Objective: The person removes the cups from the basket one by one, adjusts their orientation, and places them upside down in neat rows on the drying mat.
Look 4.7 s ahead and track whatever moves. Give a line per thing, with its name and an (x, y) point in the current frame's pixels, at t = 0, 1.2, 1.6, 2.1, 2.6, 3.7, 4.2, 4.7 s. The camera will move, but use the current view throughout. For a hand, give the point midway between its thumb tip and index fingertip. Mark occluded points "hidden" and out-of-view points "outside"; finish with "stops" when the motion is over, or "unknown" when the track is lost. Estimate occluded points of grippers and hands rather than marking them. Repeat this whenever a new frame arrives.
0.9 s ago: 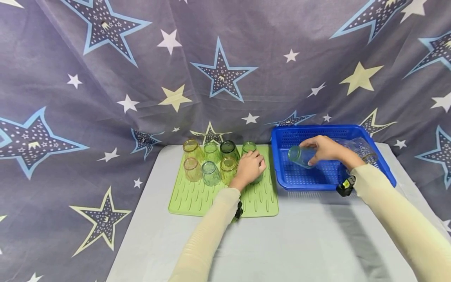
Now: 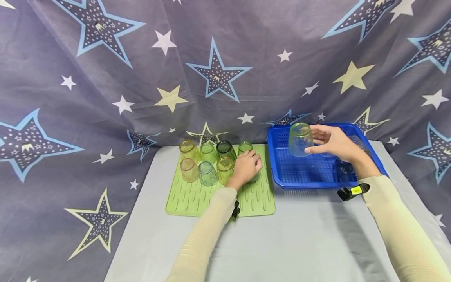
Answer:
light green glass cup: (300, 139) (288, 152) (284, 153) (280, 154) (279, 154) (269, 152) (230, 152) (193, 166)
left hand: (253, 160) (255, 159) (258, 145) (277, 136) (286, 139) (271, 137) (233, 136) (192, 150)
right hand: (298, 141) (287, 151) (282, 153) (279, 153) (273, 156) (267, 150) (287, 137) (319, 139)

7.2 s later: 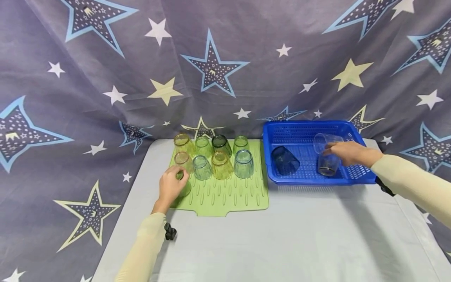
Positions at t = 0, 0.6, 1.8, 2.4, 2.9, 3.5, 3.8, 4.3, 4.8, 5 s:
pale amber glass cup: (328, 163) (325, 163) (323, 164) (318, 165) (315, 162) (312, 151) (314, 144) (315, 138) (294, 141) (287, 142)
left hand: (181, 172) (181, 171) (182, 171) (182, 172) (182, 172) (182, 172) (182, 169) (193, 155) (230, 137) (243, 134)
right hand: (327, 158) (321, 160) (316, 160) (312, 166) (310, 163) (307, 149) (310, 140) (312, 135) (291, 137) (286, 139)

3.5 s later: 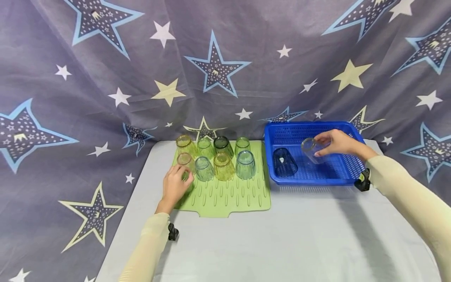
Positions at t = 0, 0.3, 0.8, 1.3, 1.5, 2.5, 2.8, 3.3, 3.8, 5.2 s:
pale amber glass cup: (313, 150) (315, 142) (315, 136) (294, 138) (287, 140) (273, 151) (274, 151) (272, 150) (269, 151) (213, 168)
left hand: (184, 171) (184, 168) (195, 154) (232, 137) (245, 133) (278, 134) (278, 137) (276, 136) (271, 136) (214, 155)
right hand: (308, 148) (311, 140) (312, 135) (292, 137) (287, 139) (268, 148) (269, 148) (270, 151) (264, 151) (276, 136)

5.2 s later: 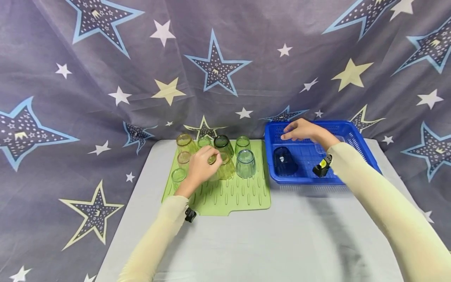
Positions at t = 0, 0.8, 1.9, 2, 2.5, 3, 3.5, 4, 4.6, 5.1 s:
pale amber glass cup: (213, 167) (205, 181) stops
dark smoky glass cup: (285, 161) (285, 161) (285, 161) (284, 160) (285, 161) (286, 161) (290, 161) (292, 158) (293, 152) (297, 146)
left hand: (214, 154) (206, 169) stops
right hand: (276, 135) (279, 143) (279, 150) (279, 150) (278, 152) (280, 153) (283, 154) (286, 152) (287, 147) (293, 142)

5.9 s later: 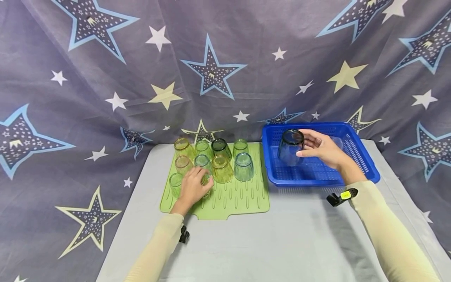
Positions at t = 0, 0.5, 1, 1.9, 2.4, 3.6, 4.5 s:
dark smoky glass cup: (290, 147) (286, 147) (274, 149) (271, 151) (269, 152) (264, 152) (263, 154)
left hand: (205, 175) (221, 156) (255, 139) (275, 136) (271, 136) (266, 137) (264, 140)
right hand: (290, 143) (285, 143) (273, 144) (267, 144) (265, 146) stops

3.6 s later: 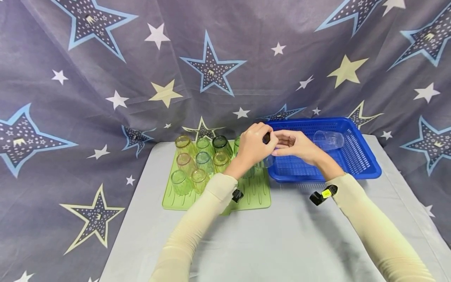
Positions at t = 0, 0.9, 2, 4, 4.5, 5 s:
dark smoky glass cup: (264, 149) (263, 150) (242, 160) (226, 184) stops
left hand: (266, 134) (264, 136) (239, 144) (230, 171) (228, 175) (229, 175)
right hand: (266, 144) (264, 145) (300, 118) (327, 142) unknown

